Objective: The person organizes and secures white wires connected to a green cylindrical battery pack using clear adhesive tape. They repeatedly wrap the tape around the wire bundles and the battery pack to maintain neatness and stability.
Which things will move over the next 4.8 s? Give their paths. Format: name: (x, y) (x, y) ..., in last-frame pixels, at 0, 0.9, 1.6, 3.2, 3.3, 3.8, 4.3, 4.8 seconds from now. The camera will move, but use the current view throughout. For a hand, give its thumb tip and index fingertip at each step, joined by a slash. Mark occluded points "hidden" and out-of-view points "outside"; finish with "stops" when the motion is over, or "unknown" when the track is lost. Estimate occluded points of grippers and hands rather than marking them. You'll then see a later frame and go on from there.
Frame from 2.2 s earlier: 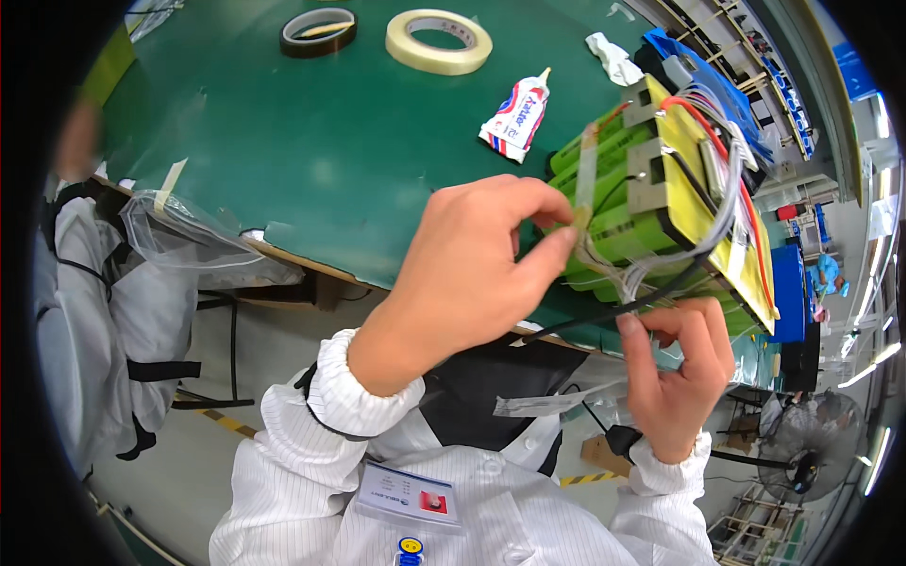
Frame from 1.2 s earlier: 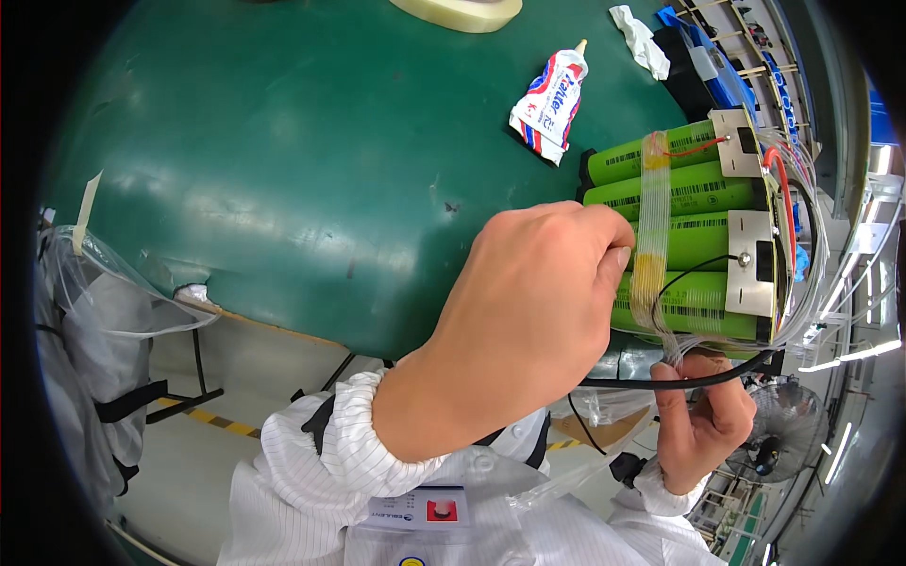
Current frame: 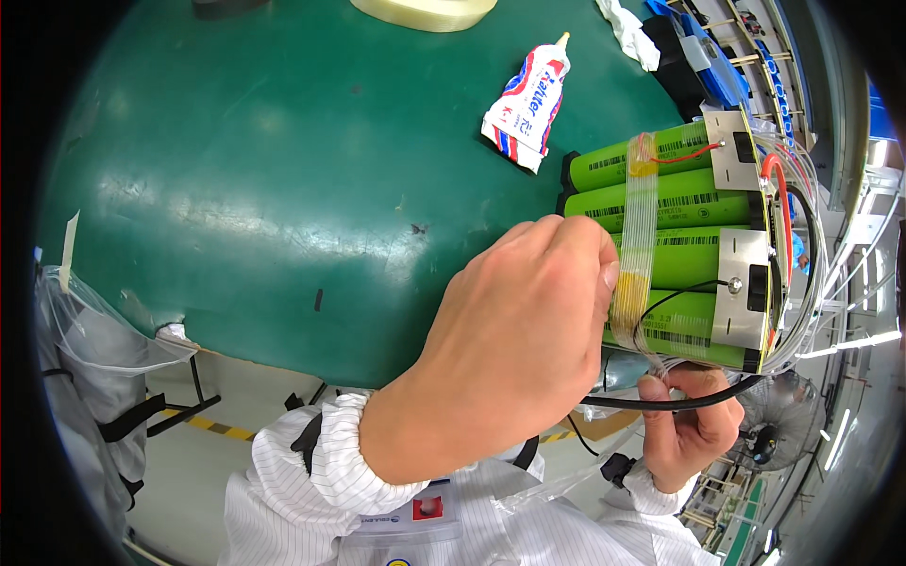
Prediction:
left hand: (600, 269)/(588, 266) (578, 299)/(588, 293) (586, 276)/(601, 267) (555, 272)/(583, 262) (565, 273)/(585, 264) (593, 281)/(634, 258) (584, 287)/(612, 269) (620, 244)/(589, 300)

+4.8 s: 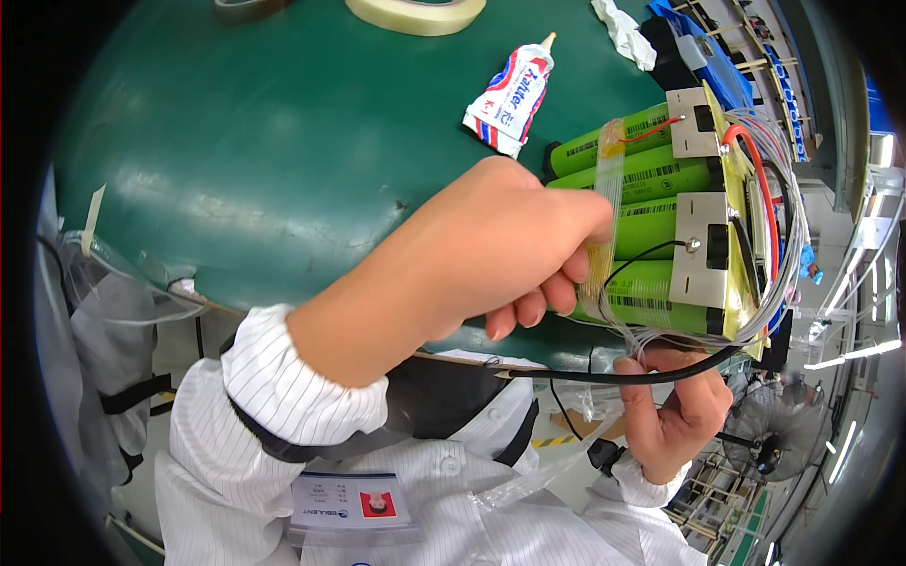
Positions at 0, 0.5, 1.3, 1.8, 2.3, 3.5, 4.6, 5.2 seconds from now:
strip of clear fiber tape: (600, 429) (602, 425) (606, 418) (615, 404) (627, 394) (625, 379) stops
left hand: (592, 225)/(562, 279) (601, 224)/(573, 266) (582, 256)/(567, 280) (589, 225)/(575, 249) (603, 219)/(588, 247) (570, 237)/(569, 263) (593, 232)/(576, 256) (583, 237)/(581, 258)

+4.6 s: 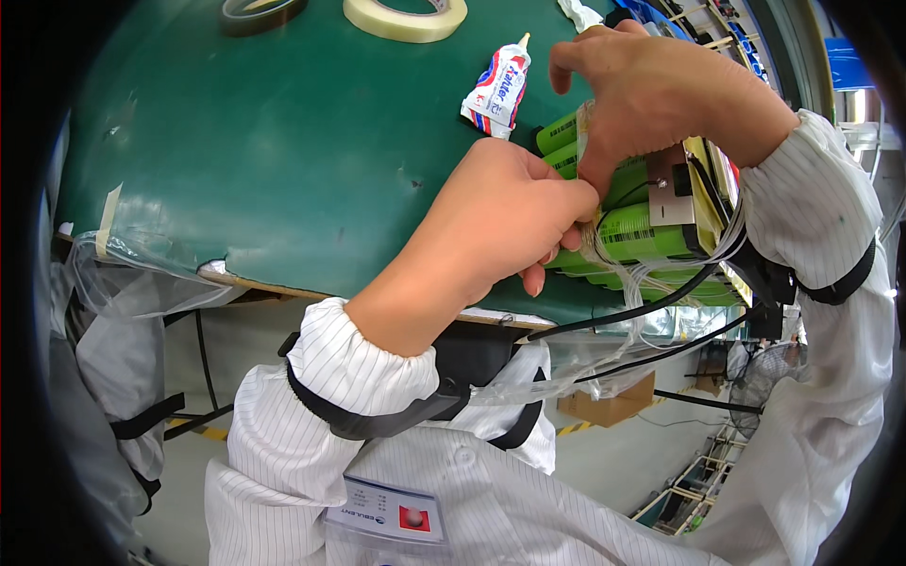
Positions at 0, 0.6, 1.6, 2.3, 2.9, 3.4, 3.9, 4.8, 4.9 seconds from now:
strip of clear fiber tape: (628, 334) (632, 335) (625, 340) (631, 320) (629, 323) (631, 315) stops
left hand: (585, 205)/(573, 228) (578, 209)/(577, 228) (574, 224)/(569, 241) (577, 217)/(577, 234) (568, 229)/(576, 249) (574, 219)/(581, 240) (566, 236)/(577, 245) (576, 222)/(566, 247) (570, 222)/(567, 248)
right hand: (608, 193)/(583, 85) (610, 200)/(582, 94) (608, 206)/(576, 102) (611, 196)/(579, 96) (600, 201)/(571, 95) (592, 220)/(587, 99) unknown

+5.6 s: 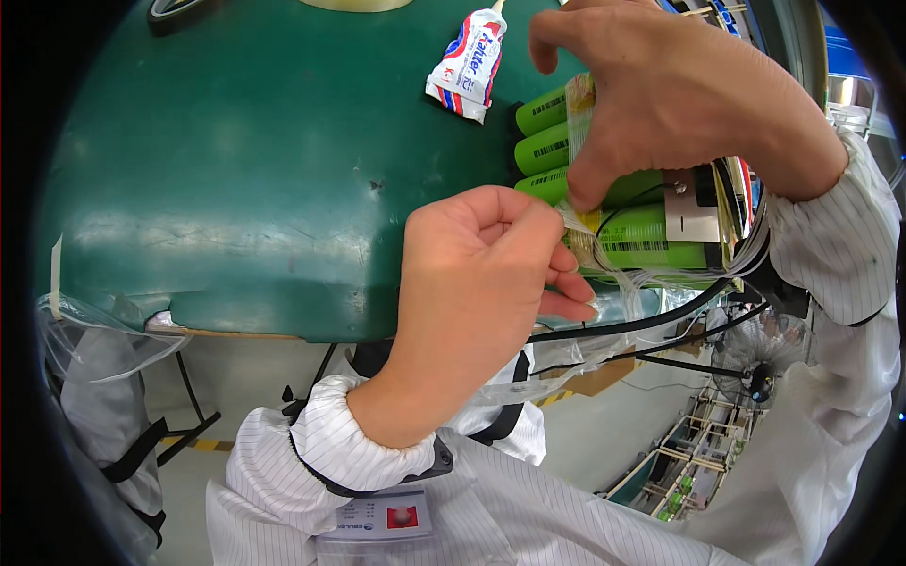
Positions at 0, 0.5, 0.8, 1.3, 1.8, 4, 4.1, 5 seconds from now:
left hand: (548, 208)/(561, 231) (544, 240)/(564, 256) (546, 243)/(564, 259) (546, 262)/(565, 279) (551, 198)/(568, 271) (551, 317)/(576, 310) (553, 321)/(579, 313) (555, 321)/(564, 333)
right hand: (594, 219)/(588, 70) (612, 192)/(625, 93) (573, 194)/(596, 77) (581, 191)/(606, 77) (599, 204)/(595, 67) (587, 249)/(609, 90) (588, 251)/(610, 91) (600, 267)/(601, 129)

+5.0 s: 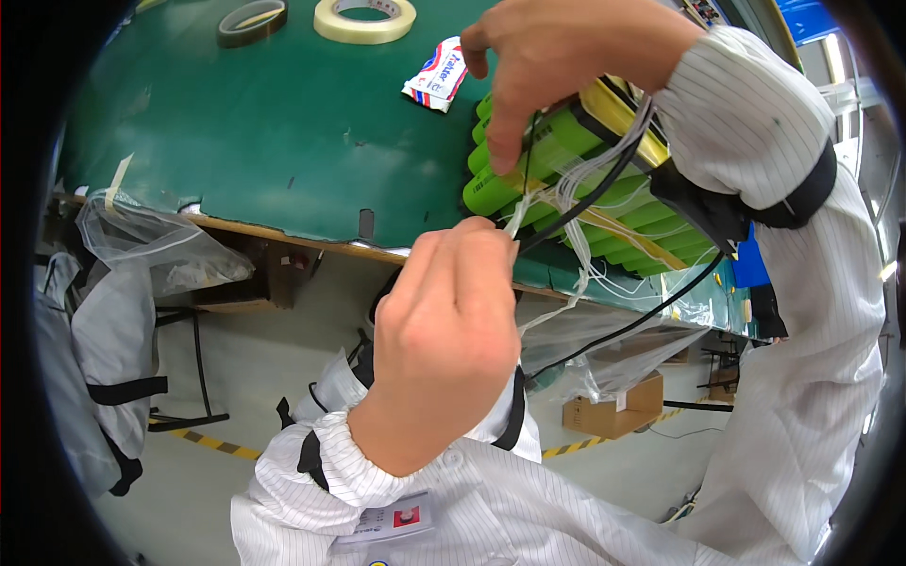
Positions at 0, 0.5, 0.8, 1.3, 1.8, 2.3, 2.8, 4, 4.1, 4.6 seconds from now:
strip of clear fiber tape: (545, 226) (543, 220) (535, 223) (535, 208) (505, 216) (503, 240) (523, 220) (552, 210) (553, 208) (539, 212)
left hand: (498, 249)/(497, 248) (496, 254)/(495, 253) (505, 266)/(507, 262) (502, 220)/(487, 221) (501, 246)/(491, 211) (496, 232)/(503, 235) (501, 247)/(514, 228) (525, 156)/(505, 151) (519, 159)/(502, 154) (503, 194)/(501, 187)
right hand: (523, 183)/(529, 96) (544, 177)/(550, 115) (514, 148)/(503, 94) (600, 286)/(606, 250) (507, 254)/(534, 243) (505, 253)/(529, 226) (516, 257)/(528, 226) (568, 228)/(556, 225) (573, 221)/(556, 225) (557, 223)/(550, 227)

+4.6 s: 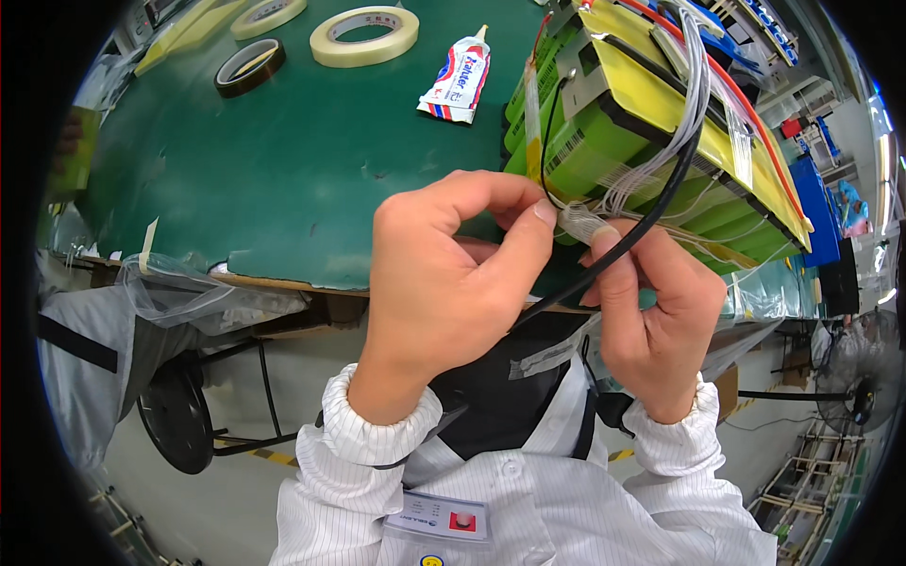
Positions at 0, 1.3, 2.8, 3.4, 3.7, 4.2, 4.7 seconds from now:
strip of clear fiber tape: (585, 226) (608, 250) (612, 276) (610, 285) (600, 282) (606, 287) (591, 280)
left hand: (539, 212)/(538, 202) (528, 201)/(530, 193) (582, 184)/(494, 107) (579, 183)/(489, 102) (575, 177)/(491, 99) (599, 184)/(505, 99) (600, 185)/(506, 106)
right hand: (605, 237)/(600, 240) (635, 261)/(614, 276) (616, 298)/(628, 313) (615, 312)/(626, 325) (607, 312)/(631, 331) (606, 328)/(626, 351) (638, 276)/(648, 294)

